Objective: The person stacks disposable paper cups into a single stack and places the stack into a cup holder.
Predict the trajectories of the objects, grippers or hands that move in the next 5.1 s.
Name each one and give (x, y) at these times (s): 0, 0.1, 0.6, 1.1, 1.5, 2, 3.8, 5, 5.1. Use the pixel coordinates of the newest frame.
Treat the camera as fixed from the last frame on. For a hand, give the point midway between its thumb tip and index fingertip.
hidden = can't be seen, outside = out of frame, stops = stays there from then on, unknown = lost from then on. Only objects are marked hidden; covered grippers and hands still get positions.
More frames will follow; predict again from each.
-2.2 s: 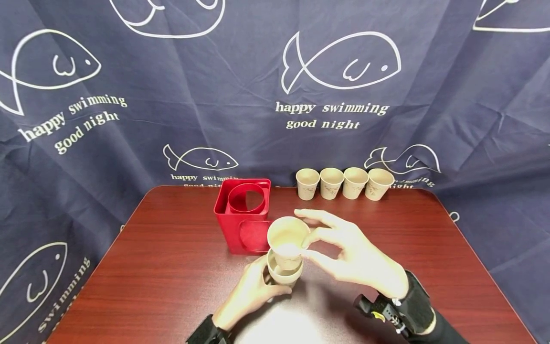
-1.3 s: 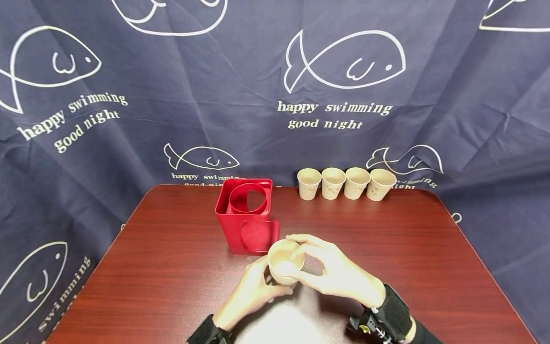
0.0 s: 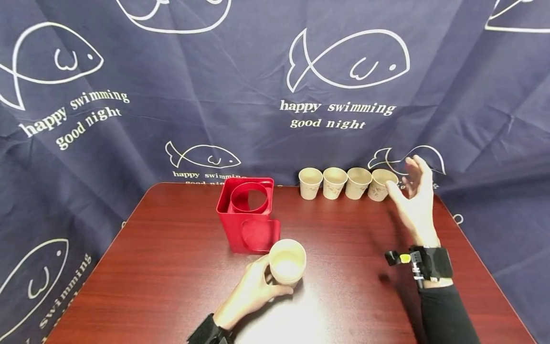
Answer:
beige paper cup: (382, 184) (382, 184) (382, 184) (383, 184) (383, 185) (387, 185) hidden (287, 257) (287, 258)
right hand: (399, 171) (405, 171) (399, 179) (390, 180) stops

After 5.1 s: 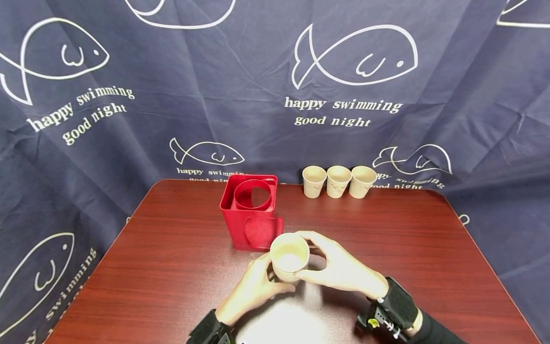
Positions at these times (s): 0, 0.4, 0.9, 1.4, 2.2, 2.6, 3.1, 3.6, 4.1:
beige paper cup: (362, 182) (362, 182) (362, 182) (362, 182) (362, 182) (362, 182) (362, 181) (362, 183) (369, 191)
right hand: (291, 258) (291, 256) (292, 258) (318, 234) (353, 188) (359, 175) (365, 170) (365, 173) (372, 182)

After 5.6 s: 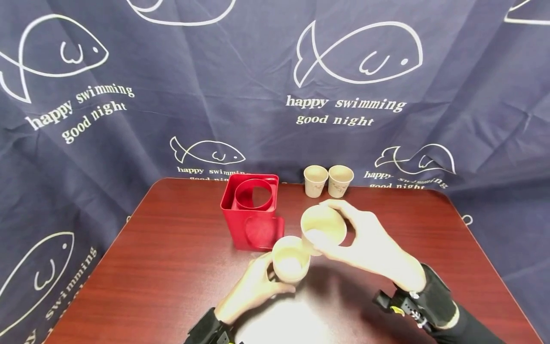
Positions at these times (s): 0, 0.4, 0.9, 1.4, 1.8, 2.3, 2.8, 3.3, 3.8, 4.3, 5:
beige paper cup: (321, 230) (301, 234) (292, 247) (292, 251) (293, 253) (292, 255) stops
right hand: (316, 228) (294, 234) (283, 245) (283, 254) (284, 258) (282, 261) (282, 262) (281, 264) (287, 257) (306, 234) (329, 190)

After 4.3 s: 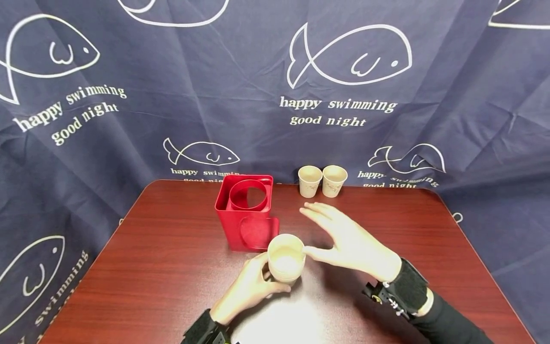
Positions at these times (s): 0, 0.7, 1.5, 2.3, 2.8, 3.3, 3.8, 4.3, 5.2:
beige paper cup: (333, 181) (333, 181) (333, 181) (333, 181) (333, 181) (334, 184) (331, 189) (329, 192) (327, 196)
right hand: (300, 233) (322, 190) (335, 173) (339, 174) (335, 174) (334, 177) (331, 183) (329, 186) (325, 192)

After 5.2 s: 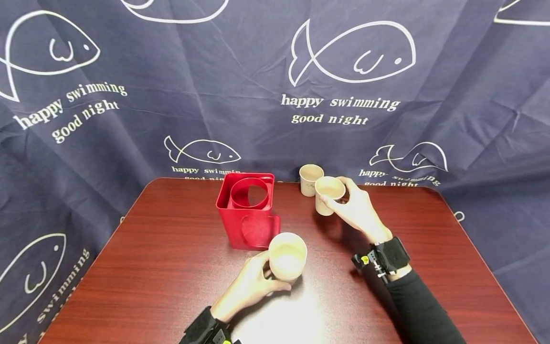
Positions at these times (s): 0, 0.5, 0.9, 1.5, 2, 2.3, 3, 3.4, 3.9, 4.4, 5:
beige paper cup: (329, 195) (328, 197) (327, 200) (324, 203) (323, 205) (321, 207) (318, 210) (316, 213) (314, 215) (313, 216) (306, 218)
right hand: (327, 190) (326, 192) (325, 196) (322, 199) (321, 202) (319, 204) (315, 209) (312, 212) (310, 214) (309, 215) (303, 217)

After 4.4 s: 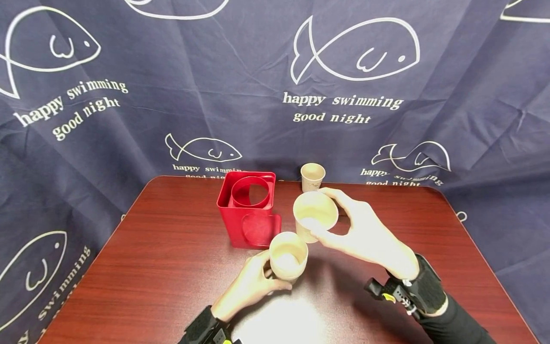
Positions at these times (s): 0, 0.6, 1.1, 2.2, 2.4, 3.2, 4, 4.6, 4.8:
beige paper cup: (315, 216) (308, 218) (301, 222) (296, 232) (295, 234) (293, 241) (289, 249) stops
right hand: (311, 214) (304, 216) (297, 223) (291, 233) (290, 235) (287, 244) (282, 253) stops

